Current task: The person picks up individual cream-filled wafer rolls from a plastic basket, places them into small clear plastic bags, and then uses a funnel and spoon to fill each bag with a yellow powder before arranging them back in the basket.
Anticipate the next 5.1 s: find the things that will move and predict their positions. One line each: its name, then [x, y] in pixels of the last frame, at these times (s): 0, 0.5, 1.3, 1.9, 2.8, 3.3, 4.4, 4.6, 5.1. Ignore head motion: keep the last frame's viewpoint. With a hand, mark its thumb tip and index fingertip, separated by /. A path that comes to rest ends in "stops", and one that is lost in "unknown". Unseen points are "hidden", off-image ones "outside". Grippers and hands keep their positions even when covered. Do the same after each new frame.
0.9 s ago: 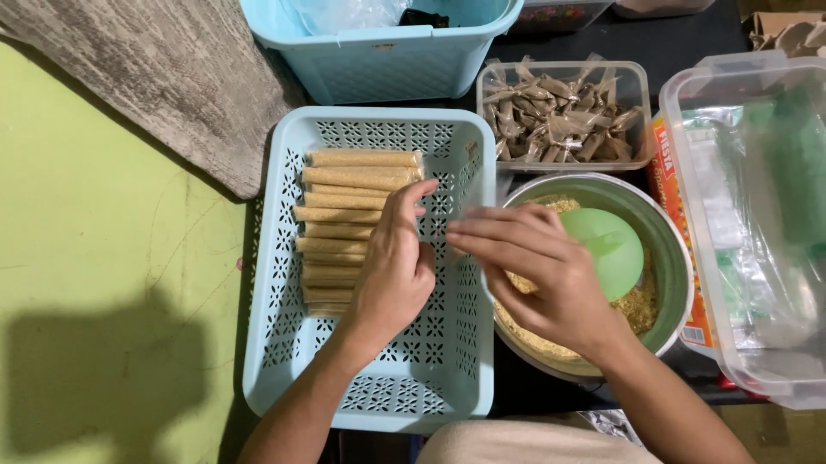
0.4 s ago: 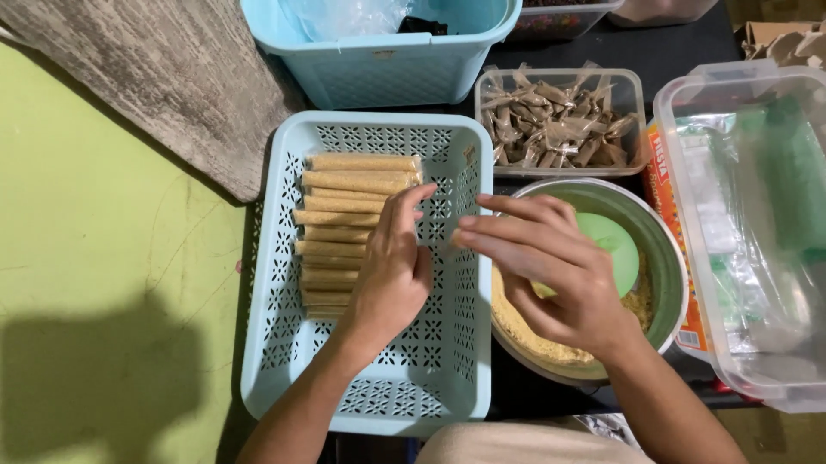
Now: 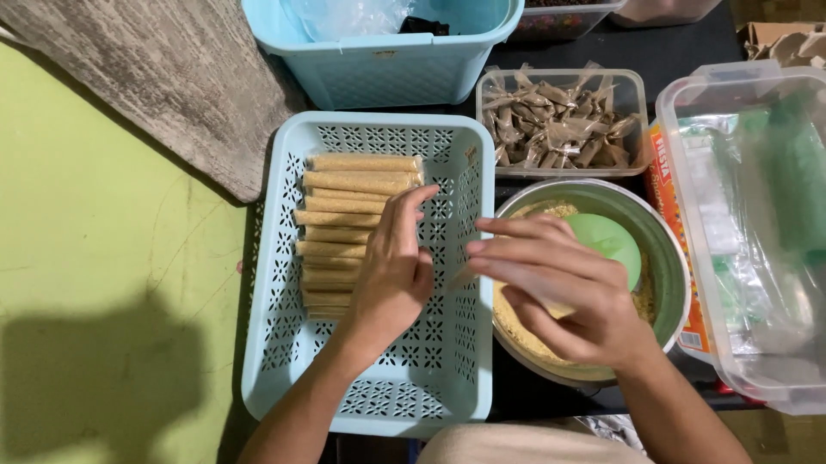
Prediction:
clear plastic tube of yellow powder: [456, 278] [461, 271] [457, 262] [453, 263] [458, 258] [446, 248] [453, 240] [457, 233] [465, 232]
left hand: [412, 252]/[433, 192] [416, 259]/[433, 191] [422, 256]/[435, 193] [415, 261]/[438, 197] [422, 249]/[437, 194] [417, 252]/[435, 192] [468, 268]/[459, 206] [460, 249]/[456, 219] [464, 248]/[452, 221]
right hand: [505, 284]/[473, 267] [483, 287]/[460, 253] [481, 280]/[460, 250] [472, 279]/[447, 250] [501, 272]/[489, 237] [462, 285]/[441, 255] [497, 255]/[478, 222] [536, 223]/[523, 179] [506, 239]/[473, 195]

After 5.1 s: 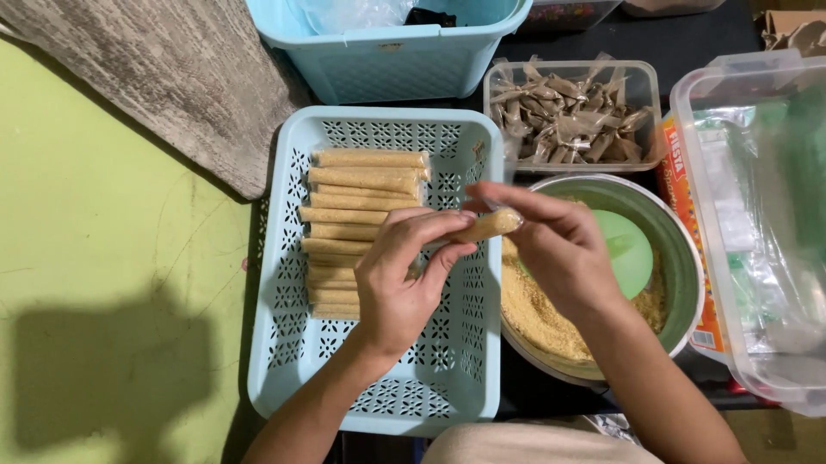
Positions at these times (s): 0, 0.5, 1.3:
clear plastic tube of yellow powder: [475, 228] [456, 221] [436, 211]
left hand: [474, 245]/[462, 218] [465, 237]/[450, 198] [444, 216]/[416, 182]
right hand: [517, 236]/[483, 191] [481, 253]/[451, 223] [475, 256]/[471, 211]

